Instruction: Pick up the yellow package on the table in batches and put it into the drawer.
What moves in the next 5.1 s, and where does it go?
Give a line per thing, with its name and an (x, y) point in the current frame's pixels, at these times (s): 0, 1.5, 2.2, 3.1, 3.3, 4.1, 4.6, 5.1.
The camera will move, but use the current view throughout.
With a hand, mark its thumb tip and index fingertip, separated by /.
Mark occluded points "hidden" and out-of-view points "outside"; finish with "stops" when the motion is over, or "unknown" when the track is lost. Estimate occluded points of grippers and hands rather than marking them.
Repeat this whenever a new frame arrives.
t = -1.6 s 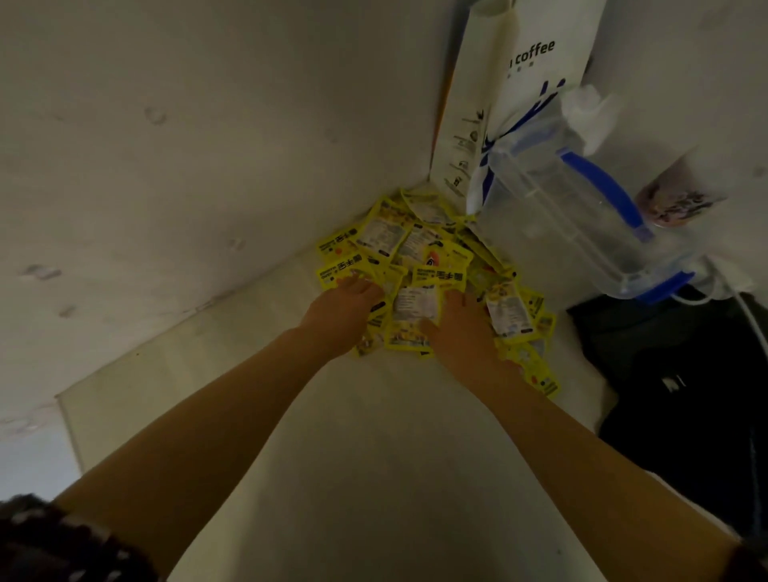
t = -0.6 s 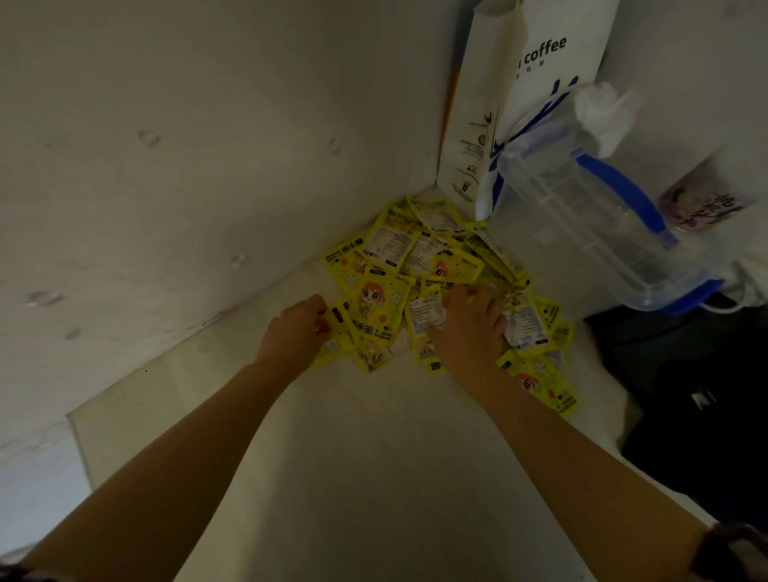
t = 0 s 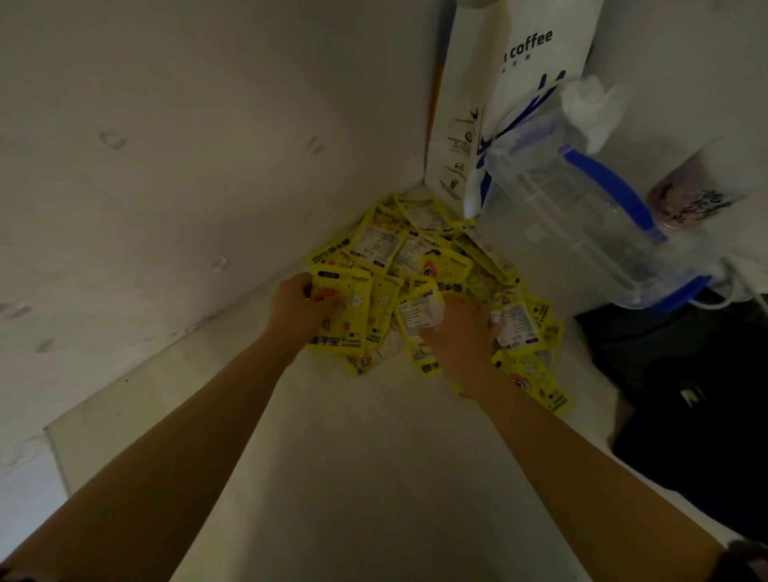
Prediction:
bunch of yellow packets: (338, 310) (360, 353) (378, 350) (368, 376) (379, 402) outside outside outside
bunch of yellow packets: (422, 322) (462, 316) (442, 315) (472, 325) (484, 364) outside outside hidden
left hand: (342, 300)/(333, 294) (361, 341)/(348, 338) (376, 334)/(364, 325) (364, 364)/(345, 361) (376, 386)/(368, 383) outside outside outside
right hand: (423, 326)/(447, 302) (462, 320)/(476, 311) (437, 319)/(460, 309) (483, 336)/(497, 318) (496, 380)/(512, 361) outside outside unknown

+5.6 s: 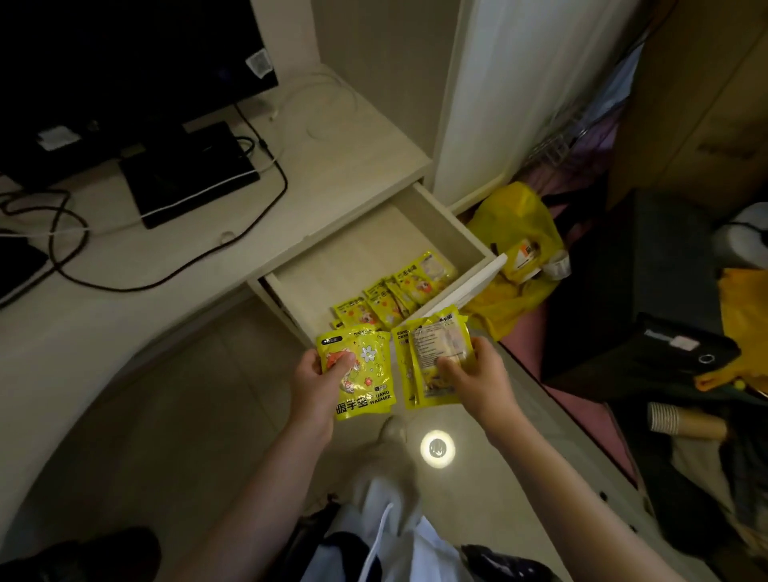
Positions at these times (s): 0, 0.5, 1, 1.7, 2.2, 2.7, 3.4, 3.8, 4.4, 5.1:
bunch of yellow packets: (358, 372) (380, 290) (392, 275) (373, 261) (379, 267) (379, 267) (379, 267) (379, 267) hidden hidden
bunch of yellow packets: (434, 356) (448, 267) (446, 238) (404, 237) (404, 248) (404, 248) (404, 248) (404, 248) hidden hidden
left hand: (354, 356)/(343, 353) (374, 274)/(366, 274) (383, 261)/(378, 264) (369, 252)/(365, 259) (367, 275)/(358, 274) (373, 287)/(364, 290) (315, 478)/(308, 471) outside outside outside
right hand: (440, 358)/(451, 346) (452, 258)/(463, 249) (449, 226)/(450, 223) (406, 228)/(407, 229) (428, 246)/(429, 249) (425, 251)/(422, 245) (354, 422)/(342, 411) (249, 545)/(232, 525) outside outside

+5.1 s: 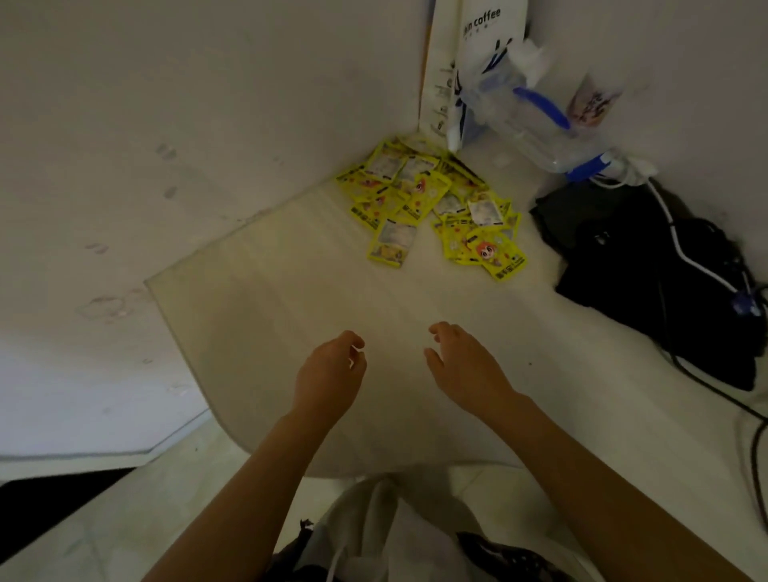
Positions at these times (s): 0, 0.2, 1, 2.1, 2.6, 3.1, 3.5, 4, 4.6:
bunch of yellow packets: (392, 242) (392, 242) (397, 239) (376, 216) (383, 205) (385, 231) (376, 253) (370, 252) (368, 190)
bunch of yellow packets: (496, 253) (496, 253) (490, 250) (489, 231) (480, 215) (462, 232) (435, 258) (449, 241) (465, 173)
small stack of yellow packets: (458, 240) (458, 240) (458, 240) (458, 240) (461, 251) (444, 264) (416, 295) stops
left hand: (358, 348)/(361, 341) (356, 314)/(359, 309) (392, 239)/(374, 228) (375, 225)/(367, 224) (380, 205)/(368, 203) (382, 238)/(372, 222) (376, 264)/(366, 255) (370, 257)/(357, 239) (362, 191)/(355, 190)
right hand: (427, 345)/(431, 326) (431, 311)/(436, 296) (485, 248)/(505, 235) (480, 221)/(484, 221) (478, 201)/(494, 205) (462, 230)/(474, 222) (430, 259)/(439, 242) (445, 236)/(454, 232) (459, 170)/(464, 165)

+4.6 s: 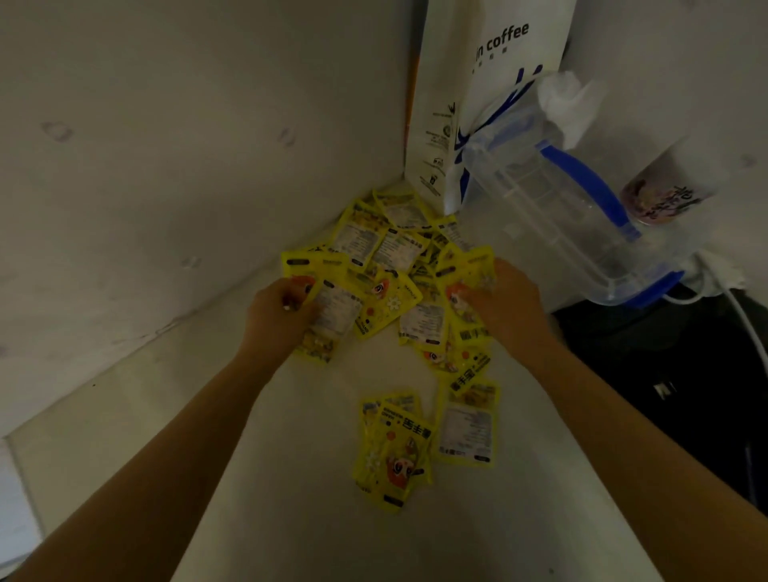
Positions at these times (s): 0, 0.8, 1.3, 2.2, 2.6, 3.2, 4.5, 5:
bunch of yellow packets: (324, 306) (359, 296) (338, 328) (344, 334) (343, 328) (334, 336) outside outside
bunch of yellow packets: (466, 286) (430, 284) (426, 331) (438, 340) (444, 351) (447, 354) outside outside
yellow packets with cartoon face: (306, 281) (290, 289) (258, 339) (266, 342) (266, 342) (266, 342) (266, 342) hidden
yellow packets with cartoon face: (386, 300) (368, 339) (349, 386) (345, 392) stops
left hand: (316, 303)/(303, 312) (344, 287)/(336, 290) (322, 324)/(314, 326) (328, 325)/(319, 324) (325, 326)/(317, 325) (318, 334)/(309, 338) outside outside
right hand: (457, 284)/(465, 275) (425, 279)/(442, 275) (413, 326)/(430, 306) (431, 330)/(448, 315) (441, 341)/(447, 299) (439, 346)/(441, 328) outside outside

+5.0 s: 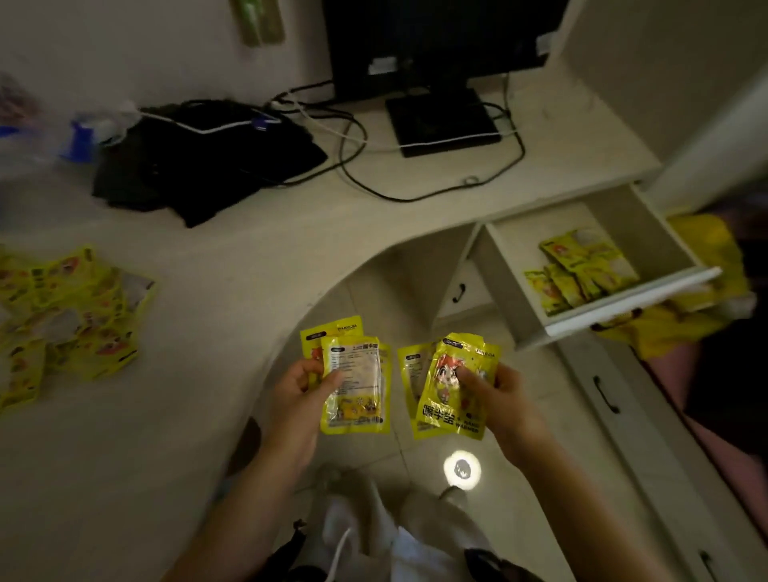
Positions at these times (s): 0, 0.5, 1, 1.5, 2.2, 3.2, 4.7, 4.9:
bunch of yellow packets: (350, 379) (537, 376) (582, 285) (604, 235) (556, 258) (562, 246) hidden hidden
bunch of yellow packets: (452, 385) (668, 406) (691, 298) (694, 227) (595, 237) (584, 236) hidden hidden
left hand: (341, 374)/(333, 372) (523, 370)/(515, 366) (573, 281)/(549, 254) (593, 238)/(586, 226) (546, 257)/(536, 253) (577, 277)/(564, 273) (356, 492)/(343, 484) (282, 462)/(273, 457)
right hand: (458, 371)/(453, 370) (652, 388)/(647, 390) (681, 295)/(681, 293) (674, 230)/(676, 226) (582, 236)/(579, 237) (636, 237)/(624, 242) (381, 403)/(364, 399) (307, 381)/(296, 379)

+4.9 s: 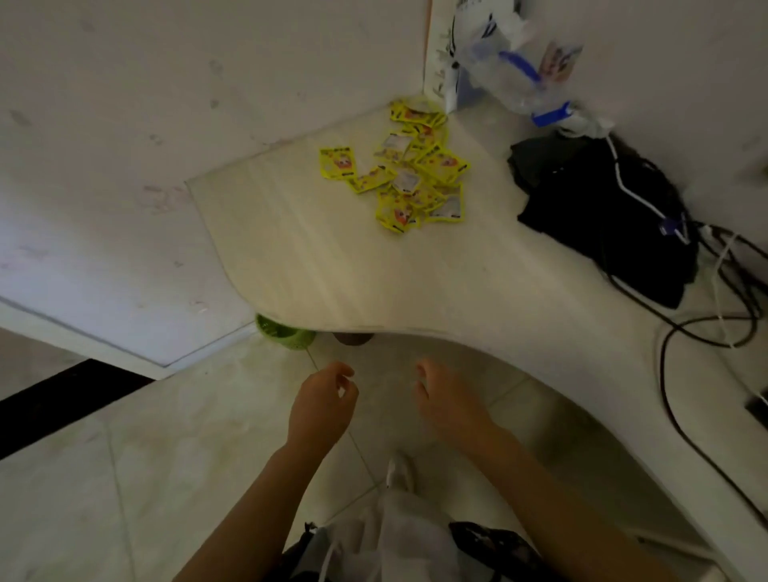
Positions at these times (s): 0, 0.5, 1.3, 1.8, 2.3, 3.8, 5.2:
yellow packets with cartoon face: (338, 163) (338, 163) (338, 163) (337, 158) (330, 172) (398, 145) (409, 168)
yellow packets with cartoon face: (372, 179) (372, 179) (372, 179) (365, 181) (364, 180) (439, 161) (458, 179)
left hand: (348, 376)/(351, 367) (340, 269)/(344, 265) (319, 179)/(321, 179) (347, 159)/(316, 155) (338, 173)/(312, 159) (397, 146)/(384, 143) (411, 163)/(405, 167)
right hand: (418, 375)/(417, 364) (409, 254)/(410, 249) (382, 183)/(381, 184) (364, 171)/(396, 170) (363, 184)/(390, 164) (435, 158)/(454, 150) (458, 170)/(475, 173)

